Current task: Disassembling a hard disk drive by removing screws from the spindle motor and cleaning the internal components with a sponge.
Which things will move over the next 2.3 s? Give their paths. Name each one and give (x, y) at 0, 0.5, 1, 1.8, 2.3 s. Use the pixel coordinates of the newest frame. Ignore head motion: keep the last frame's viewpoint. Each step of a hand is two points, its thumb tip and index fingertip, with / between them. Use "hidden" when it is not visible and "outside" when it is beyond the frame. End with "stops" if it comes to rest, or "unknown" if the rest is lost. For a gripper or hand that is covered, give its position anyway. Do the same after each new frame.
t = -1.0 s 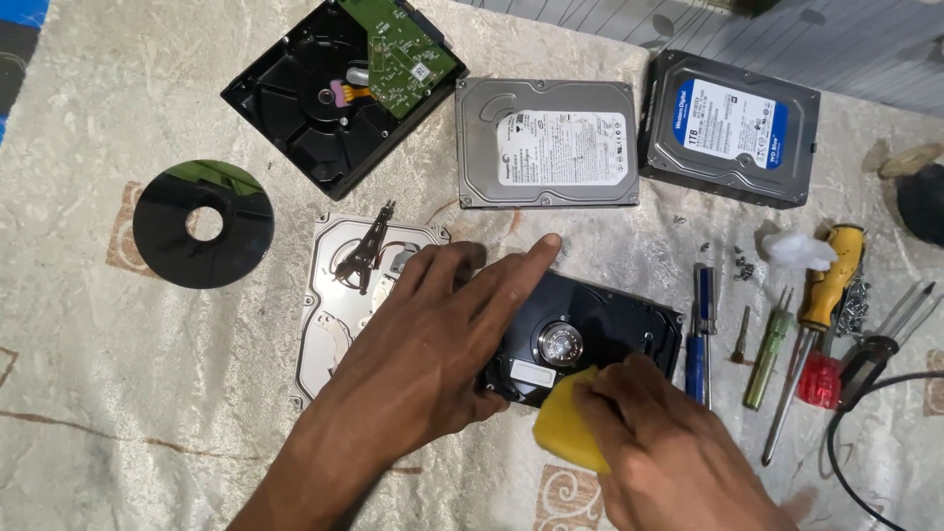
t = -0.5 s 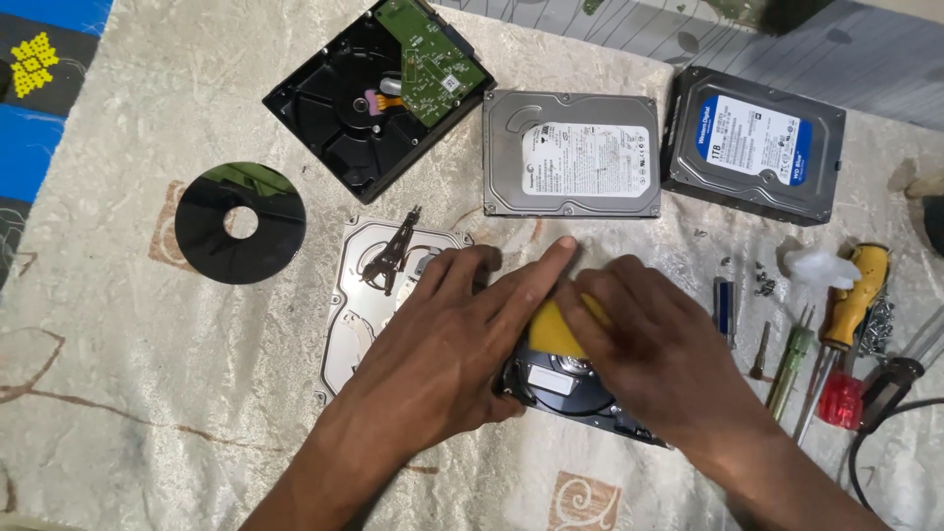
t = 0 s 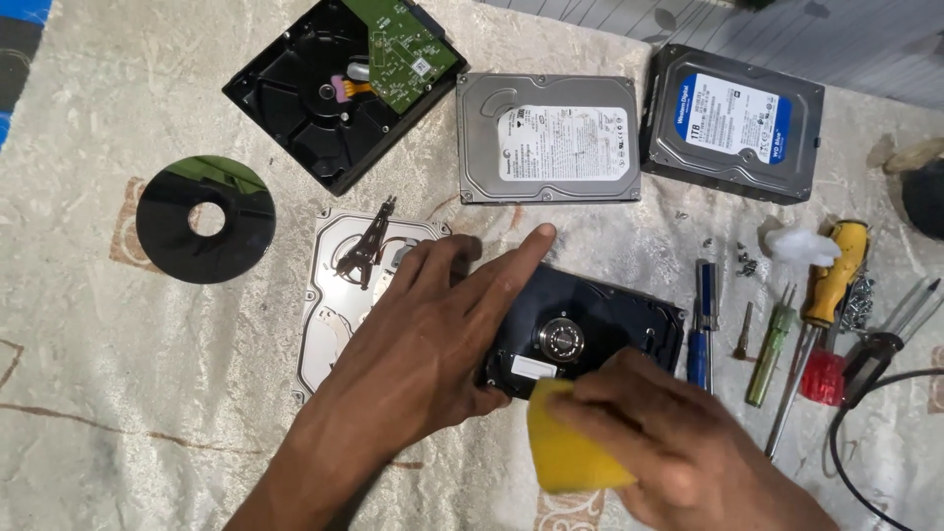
yellow sponge: (575, 438) (616, 378) (545, 340) (620, 370) (607, 390)
right hand: (602, 418)/(563, 382) (663, 392)/(608, 347) (587, 371)/(544, 299) (657, 387)/(601, 341) (653, 415)/(598, 352)

